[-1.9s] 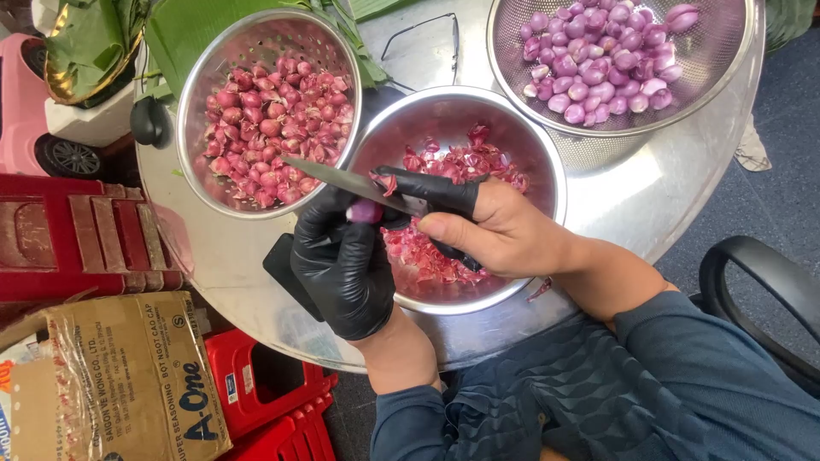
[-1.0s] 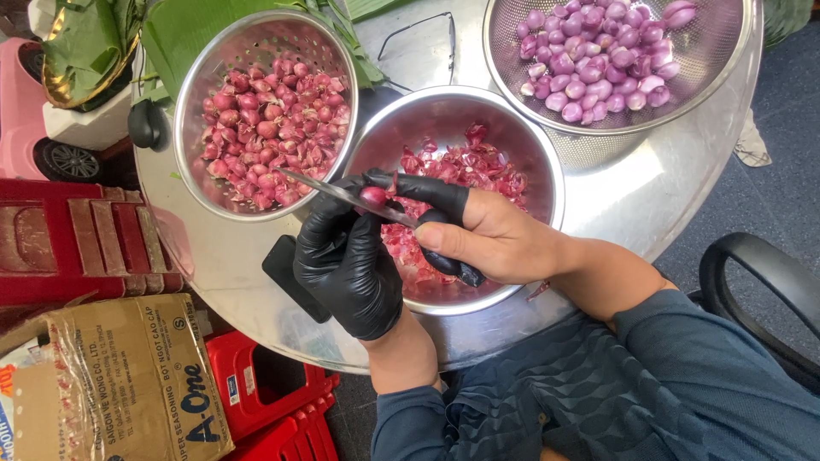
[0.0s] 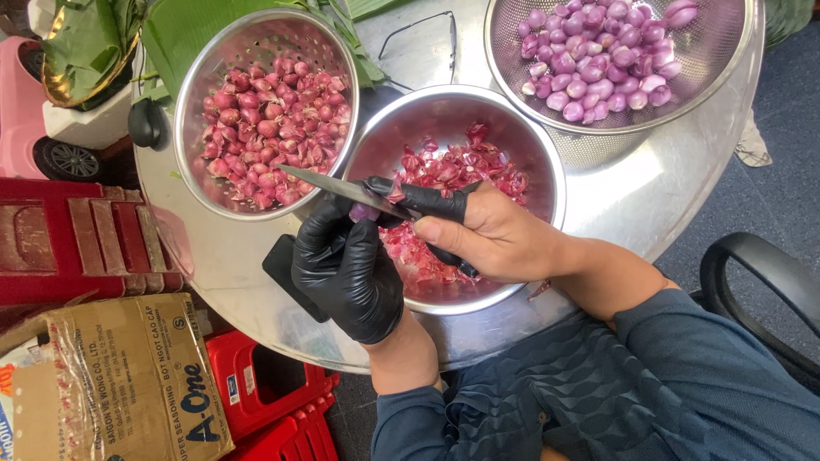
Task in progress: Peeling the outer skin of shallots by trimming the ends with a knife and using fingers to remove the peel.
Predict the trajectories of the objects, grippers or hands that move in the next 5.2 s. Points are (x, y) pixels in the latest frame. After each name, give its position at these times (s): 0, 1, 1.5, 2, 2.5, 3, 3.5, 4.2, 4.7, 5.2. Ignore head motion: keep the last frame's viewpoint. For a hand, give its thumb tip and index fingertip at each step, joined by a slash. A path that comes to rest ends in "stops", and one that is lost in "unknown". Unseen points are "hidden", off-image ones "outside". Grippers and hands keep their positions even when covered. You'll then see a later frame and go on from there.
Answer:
paring knife with black handle: (378, 202) (380, 186) (377, 183) (404, 156) (380, 214) (377, 217) (383, 207) (381, 198) (380, 215) (384, 180)
left hand: (359, 211)/(337, 197) (354, 215)/(339, 191) (376, 211)/(342, 196) (365, 212)/(338, 199) (362, 205)/(335, 183) (381, 214)/(348, 197) (384, 214)/(349, 198) (372, 215)/(339, 190) (366, 219)/(336, 188) (359, 218)/(333, 182)
right hand: (428, 225)/(421, 260) (428, 214)/(415, 237) (428, 218)/(409, 229) (436, 194)/(430, 222) (429, 237)/(436, 272) (424, 234)/(426, 264) (426, 236)/(401, 248) (428, 231)/(402, 233) (429, 239)/(391, 222) (431, 221)/(407, 226)

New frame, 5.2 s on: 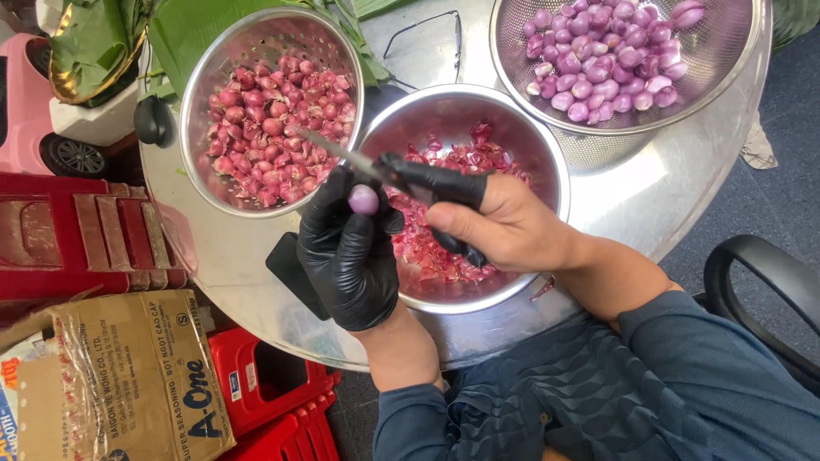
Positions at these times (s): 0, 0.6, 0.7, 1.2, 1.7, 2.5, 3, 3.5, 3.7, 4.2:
paring knife with black handle: (389, 178) (402, 170) (403, 178) (397, 169) (400, 187) (472, 187) (530, 152) (511, 164) (507, 165) (501, 170)
small purple shallot: (364, 200) (361, 197) (358, 197) (335, 198) (336, 198) hidden hidden hidden hidden hidden
left hand: (364, 216)/(339, 179) (359, 216)/(346, 180) (356, 217)/(340, 182) (334, 206)/(318, 181) (337, 206)/(317, 182) (474, 143)/(463, 111) (435, 46)/(424, 26) (269, 145)/(272, 123) (284, 142)/(271, 116) (280, 145)/(270, 121)
right hand: (435, 219)/(412, 223) (447, 211)/(415, 159) (444, 213)/(405, 159) (443, 215)/(436, 250) (440, 223)/(402, 164) (502, 222)/(463, 173) (560, 211)/(532, 120) (543, 218)/(513, 132) (539, 220)/(513, 134) (531, 225)/(496, 139)

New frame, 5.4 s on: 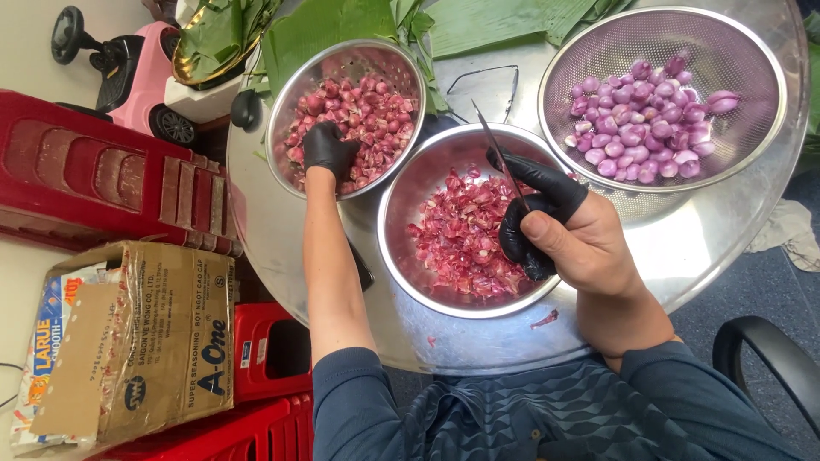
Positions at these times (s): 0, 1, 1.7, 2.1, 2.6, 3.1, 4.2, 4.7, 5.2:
paring knife with black handle: (512, 183) (470, 199) (415, 218) (415, 210) (423, 199) (437, 186) (420, 201) stops
small red and white shallot: hidden (358, 173) (417, 204) (419, 199) (433, 199) (430, 192) (402, 200) (425, 195) (427, 193)
left hand: (359, 147)/(345, 140) (370, 176)/(357, 157) (420, 211)/(392, 195) (427, 206)/(403, 190) (438, 205)/(421, 204) (431, 199)/(423, 185) (402, 205)/(393, 185) (426, 203)/(409, 191) (438, 204)/(425, 191)
right hand: (521, 222)/(504, 174) (492, 228)/(468, 199) (451, 246)/(433, 246) (443, 238)/(423, 208) (445, 228)/(434, 195) (461, 221)/(444, 194) (449, 233)/(428, 187) (443, 231)/(426, 184) (440, 224)/(419, 184)

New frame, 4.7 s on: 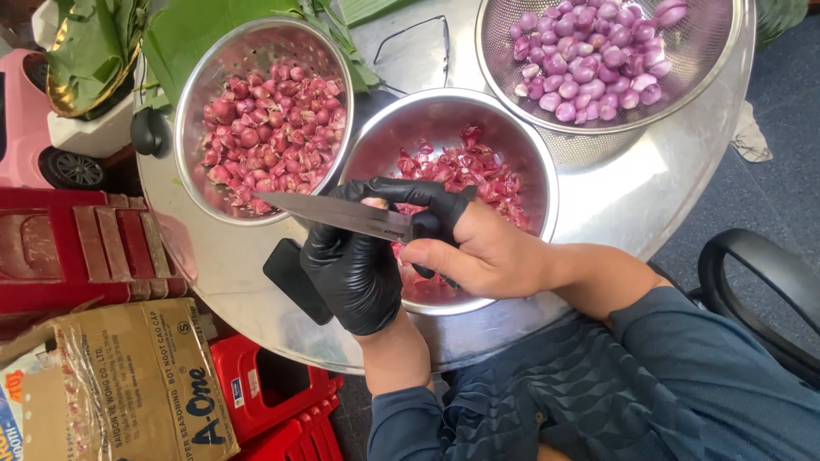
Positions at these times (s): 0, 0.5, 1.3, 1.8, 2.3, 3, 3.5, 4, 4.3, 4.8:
paring knife with black handle: (369, 220) (367, 221) (379, 185) (373, 220) (361, 232) (368, 216) (368, 211) (370, 198) (369, 220) (365, 223)
small red and white shallot: (374, 205) (374, 204) (384, 199) (370, 201) (363, 210) (360, 213) (358, 215) (350, 212) (364, 205) (363, 208)
left hand: (377, 214)/(353, 205) (391, 214)/(372, 202) (382, 213)/(362, 187) (371, 212)/(352, 193) (364, 208)/(337, 199) (355, 205)/(339, 198) (360, 211)/(342, 206) (350, 210)/(328, 200) (360, 207)/(336, 200) (366, 216)/(344, 214)
right hand: (405, 252)/(370, 197) (399, 249)/(360, 200) (421, 225)/(399, 196) (416, 247)/(375, 190) (402, 253)/(367, 234) (416, 241)/(392, 239) (417, 242)/(379, 207) (413, 223)/(395, 238) (417, 244)/(398, 253) (417, 248)/(400, 253)

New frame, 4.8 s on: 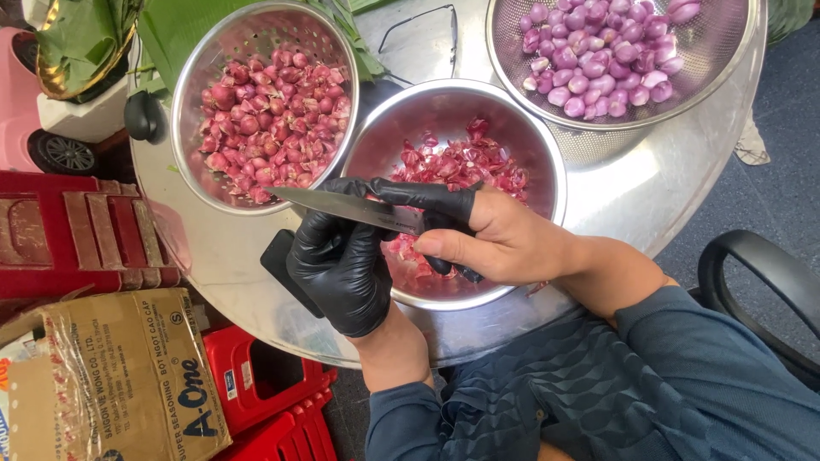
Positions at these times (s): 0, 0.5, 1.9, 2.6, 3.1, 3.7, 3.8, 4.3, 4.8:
paring knife with black handle: (374, 214) (380, 193) (378, 200) (385, 194) (376, 209) (381, 186) (389, 167) (387, 196) (374, 204)
small red and white shallot: (372, 199) (371, 202) (372, 208) (364, 202) (363, 203) (361, 204) (352, 203) (358, 200) (364, 205)
left hand: (375, 207)/(353, 205) (373, 201)/(349, 192) (379, 203)/(355, 194) (365, 203)/(349, 189) (375, 206)/(348, 197) (366, 202)/(349, 194) (356, 202)/(345, 191) (356, 200)/(343, 200) (374, 203)/(350, 202)
right hand: (427, 241)/(409, 246) (421, 223)/(383, 194) (419, 227)/(415, 253) (427, 225)/(409, 243) (423, 234)/(424, 261) (427, 214)/(415, 234) (424, 201)/(421, 227) (423, 218)/(429, 256) (424, 234)/(429, 264)

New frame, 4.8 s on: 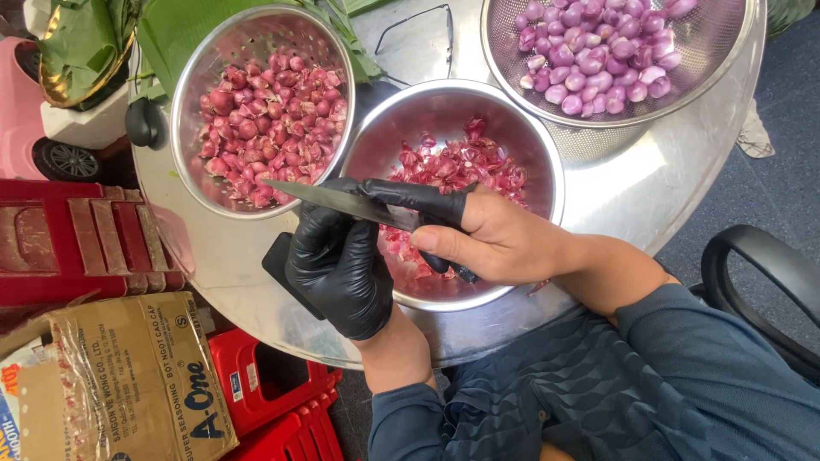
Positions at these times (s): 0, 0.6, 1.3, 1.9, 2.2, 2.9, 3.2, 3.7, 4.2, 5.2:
paring knife with black handle: (369, 209) (377, 205) (372, 211) (377, 191) (380, 194) (370, 213) (369, 209) (369, 212) (384, 190) (372, 203)
left hand: (369, 207)/(345, 207) (371, 214)/(358, 215) (368, 216)/(350, 218) (356, 203)/(345, 201) (362, 206)/(347, 202) (364, 206)/(349, 198) (365, 206)/(349, 200) (364, 212)/(336, 200) (354, 206)/(336, 183) (357, 216)/(334, 202)
right hand: (419, 237)/(425, 267) (409, 227)/(413, 262) (422, 236)/(413, 257) (416, 221)/(419, 257) (414, 216)/(398, 248) (415, 240)/(408, 267) (418, 234)/(417, 266) (420, 236)/(429, 268) (434, 231)/(395, 176) (416, 231)/(411, 255)

